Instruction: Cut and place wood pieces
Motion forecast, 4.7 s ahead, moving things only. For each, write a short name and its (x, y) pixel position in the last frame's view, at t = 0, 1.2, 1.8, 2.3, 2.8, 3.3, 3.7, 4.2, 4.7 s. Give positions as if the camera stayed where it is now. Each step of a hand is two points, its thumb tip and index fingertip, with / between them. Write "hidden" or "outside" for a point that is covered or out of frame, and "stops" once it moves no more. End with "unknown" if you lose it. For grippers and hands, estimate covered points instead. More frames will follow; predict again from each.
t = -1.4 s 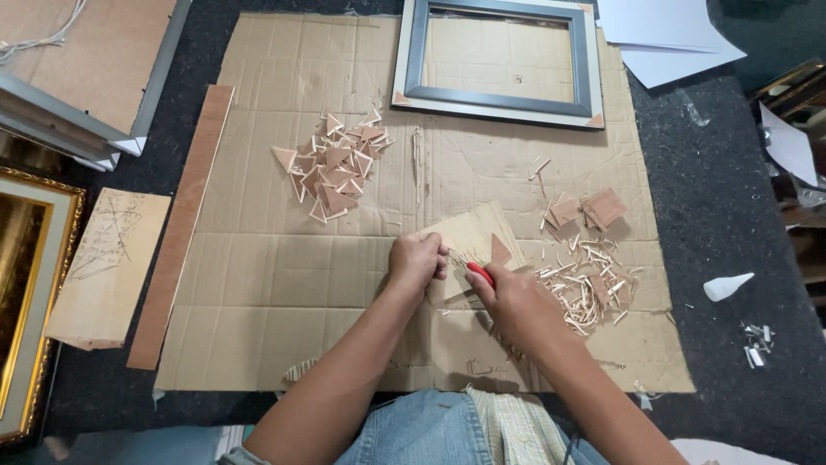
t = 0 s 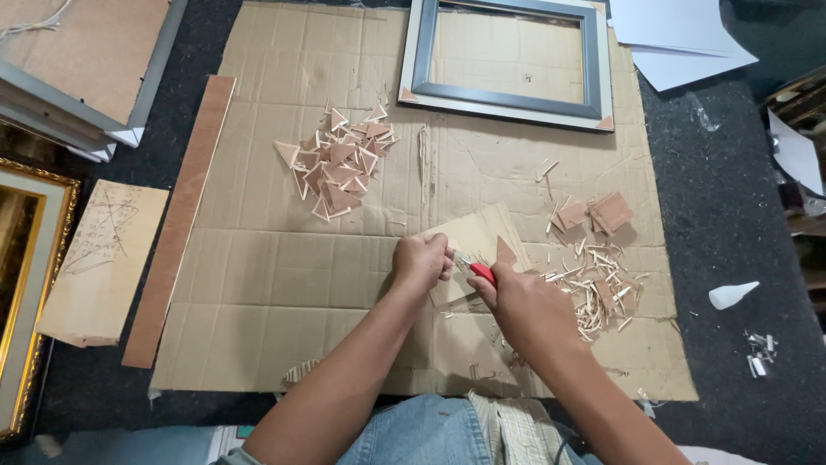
red utility knife: (480, 270) (476, 264) (482, 267) (475, 264) (472, 257) (508, 268) (496, 251) (481, 263) (480, 272)
left hand: (444, 243)/(454, 252) (442, 244)/(453, 254) (445, 243)/(454, 253) (444, 244)/(455, 255) (445, 240)/(457, 251) (454, 249)/(457, 269) (463, 251)/(466, 274) (448, 254)/(442, 264) (443, 246)/(434, 255)
right hand: (479, 283)/(500, 293) (469, 270)/(484, 287) (474, 273)/(485, 290) (469, 270)/(484, 284) (459, 266)/(478, 280) (495, 268)/(491, 296) (469, 260)/(473, 273) (483, 273)/(476, 283) (478, 282)/(480, 284)

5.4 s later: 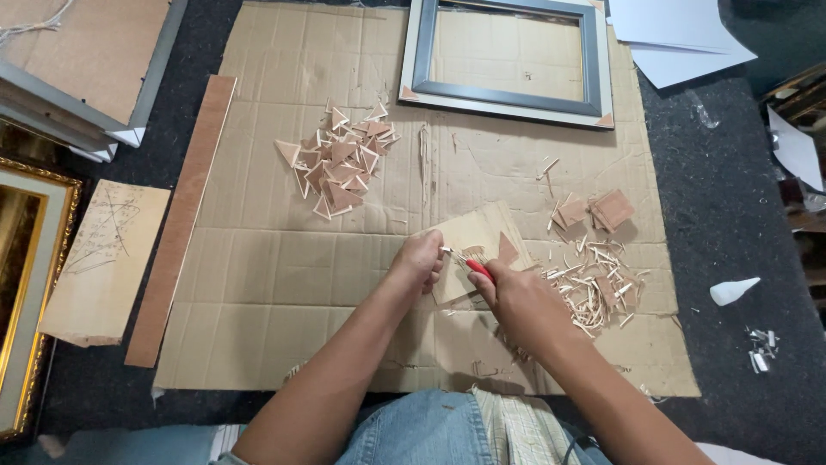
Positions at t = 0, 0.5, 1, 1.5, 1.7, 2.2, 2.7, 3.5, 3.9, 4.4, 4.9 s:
red utility knife: (476, 267) (478, 260) (478, 266) (477, 264) (472, 262) (476, 251) (530, 268) (564, 292) (537, 299) stops
small triangular wood piece: (444, 252) (446, 249) (445, 250) (445, 250) (444, 249) (448, 249) (490, 293) (501, 311) (509, 335) (447, 313) (379, 283)
left hand: (443, 244)/(441, 252) (442, 242)/(442, 251) (442, 242)/(444, 253) (442, 243)/(445, 251) (443, 244)/(444, 252) (446, 241)/(443, 251) (491, 287)/(471, 302) (496, 308)/(496, 319) (505, 332)/(505, 336) (432, 319)/(444, 319) (361, 291)/(381, 296)
right hand: (475, 275)/(484, 288) (471, 267)/(485, 281) (475, 272)/(485, 291) (471, 270)/(485, 286) (466, 268)/(481, 280) (478, 254)/(481, 288) (498, 283)/(514, 298) (539, 293)/(545, 313) (518, 309)/(530, 322) (522, 297)/(519, 307) (527, 299)/(520, 306)

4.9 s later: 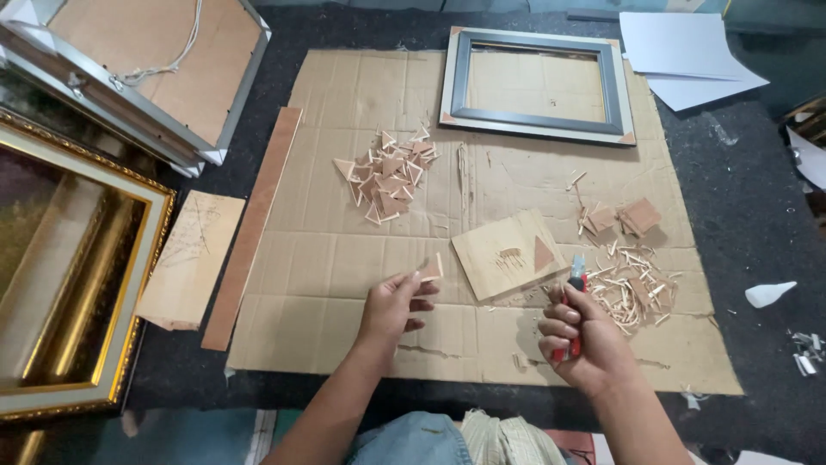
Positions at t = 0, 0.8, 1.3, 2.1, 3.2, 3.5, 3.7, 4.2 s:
red utility knife: (577, 287) (604, 341) (669, 310) (677, 213) (528, 240) (532, 243) (535, 252) (517, 244)
small square wood piece: hidden hidden hidden (655, 213) (505, 254) (498, 255) (498, 259) (491, 246)
left hand: (415, 274)/(432, 281) (402, 255)/(392, 241) (474, 280)/(443, 264) (486, 315)/(454, 306) (462, 287)/(456, 275) (466, 286)/(470, 269) (481, 262)/(491, 256) (478, 251)/(472, 252)
right hand: (566, 286)/(559, 291) (597, 325)/(593, 330) (638, 309)/(645, 317) (659, 222)/(668, 208) (522, 254)/(514, 258) (531, 265)/(527, 260) (523, 272)/(522, 270) (506, 248)/(507, 262)

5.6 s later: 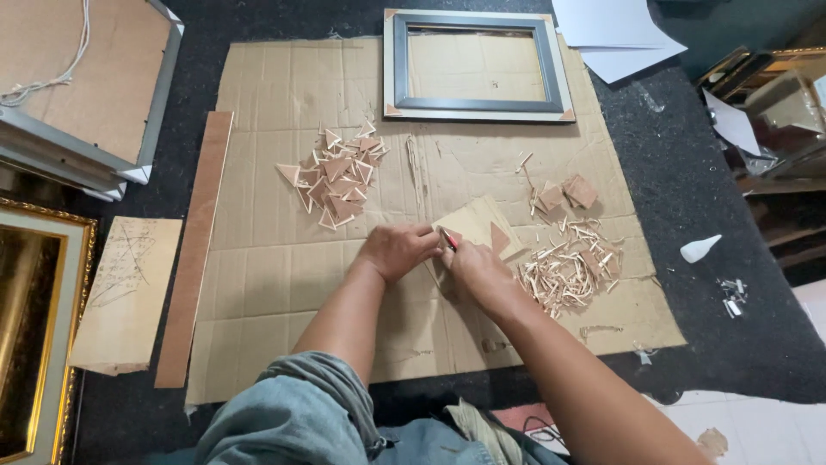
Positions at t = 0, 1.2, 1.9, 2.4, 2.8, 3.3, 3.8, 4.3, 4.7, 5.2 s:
red utility knife: (450, 240) (484, 295) (492, 292) (490, 260) (443, 232) (436, 228) (435, 229) (455, 258) (471, 279) (517, 267)
left hand: (438, 251)/(429, 243) (440, 258)/(441, 244) (438, 265)/(439, 253) (421, 251)/(422, 251) (428, 249)/(420, 248) (427, 248)/(418, 243) (424, 246)/(417, 242) (425, 251)/(419, 245) (426, 251)/(423, 245) (430, 260)/(426, 245)
right hand: (443, 249)/(456, 262) (466, 308)/(487, 317) (483, 309)/(501, 320) (478, 263)/(479, 276) (436, 240)/(450, 250) (426, 232)/(444, 245) (425, 239)/(443, 248) (444, 278)/(465, 281) (460, 294)/(478, 304) (515, 276)/(508, 255)

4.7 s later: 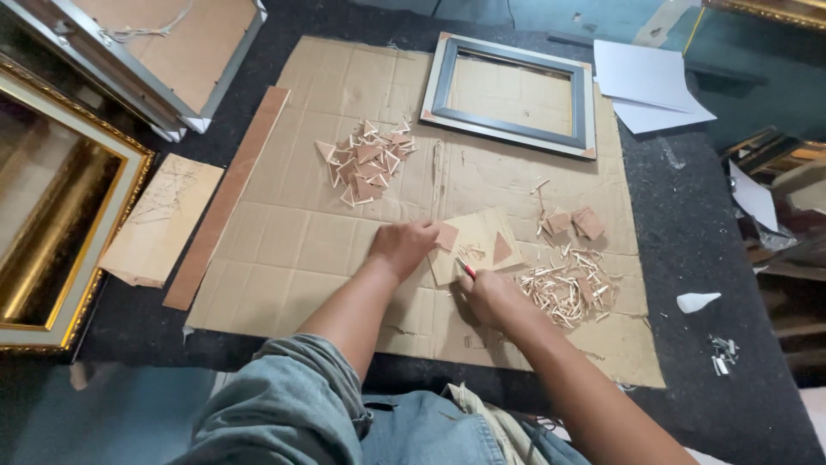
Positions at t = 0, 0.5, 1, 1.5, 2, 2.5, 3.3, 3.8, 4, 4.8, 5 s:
red utility knife: (467, 270) (512, 266) (505, 260) (491, 236) (504, 236) (484, 237) (469, 246) (457, 254) (457, 254) (455, 241) (457, 237)
left hand: (433, 244)/(431, 238) (434, 251)/(434, 237) (424, 220)/(428, 226) (454, 233)/(453, 234) (445, 217)/(440, 219) (449, 229)/(443, 240) (426, 233)/(431, 246) stops
right hand: (454, 279)/(470, 298) (508, 272)/(506, 254) (478, 261)/(511, 252) (464, 243)/(470, 246) (479, 234)/(485, 249) (461, 241)/(465, 244) (456, 250)/(466, 256) (451, 254)/(463, 272) (447, 255)/(460, 274) (448, 242)/(459, 258) (452, 244)/(451, 266)

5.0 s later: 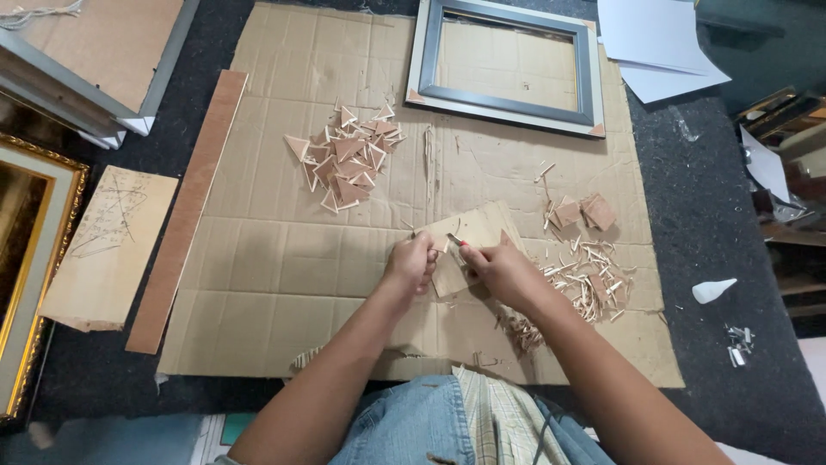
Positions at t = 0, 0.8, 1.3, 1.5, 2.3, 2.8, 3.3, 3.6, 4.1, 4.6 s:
red utility knife: (465, 247) (502, 249) (498, 245) (488, 245) (458, 261) (464, 261) (486, 245) (481, 242) (470, 262) (469, 270)
small square wood piece: (439, 244) (444, 254) (460, 261) (456, 257) (428, 259) (431, 254) (442, 254) (446, 248) (429, 246) (430, 248)
left hand: (434, 241)/(431, 255) (456, 256)/(447, 245) (477, 299)/(463, 244) (455, 263)/(451, 258) (433, 261)/(427, 262) (433, 258)/(426, 259) (440, 254)/(435, 255) (436, 248)/(434, 257) (422, 243)/(416, 251) (424, 243)/(419, 253)
right hand: (460, 258)/(460, 278) (475, 251)/(473, 264) (470, 249)/(473, 250) (465, 249)/(466, 257) (452, 271)/(467, 282) (455, 269)/(472, 283) (467, 242)/(466, 264) (457, 247)/(468, 265) (464, 267)/(467, 277) (462, 272)/(470, 284)

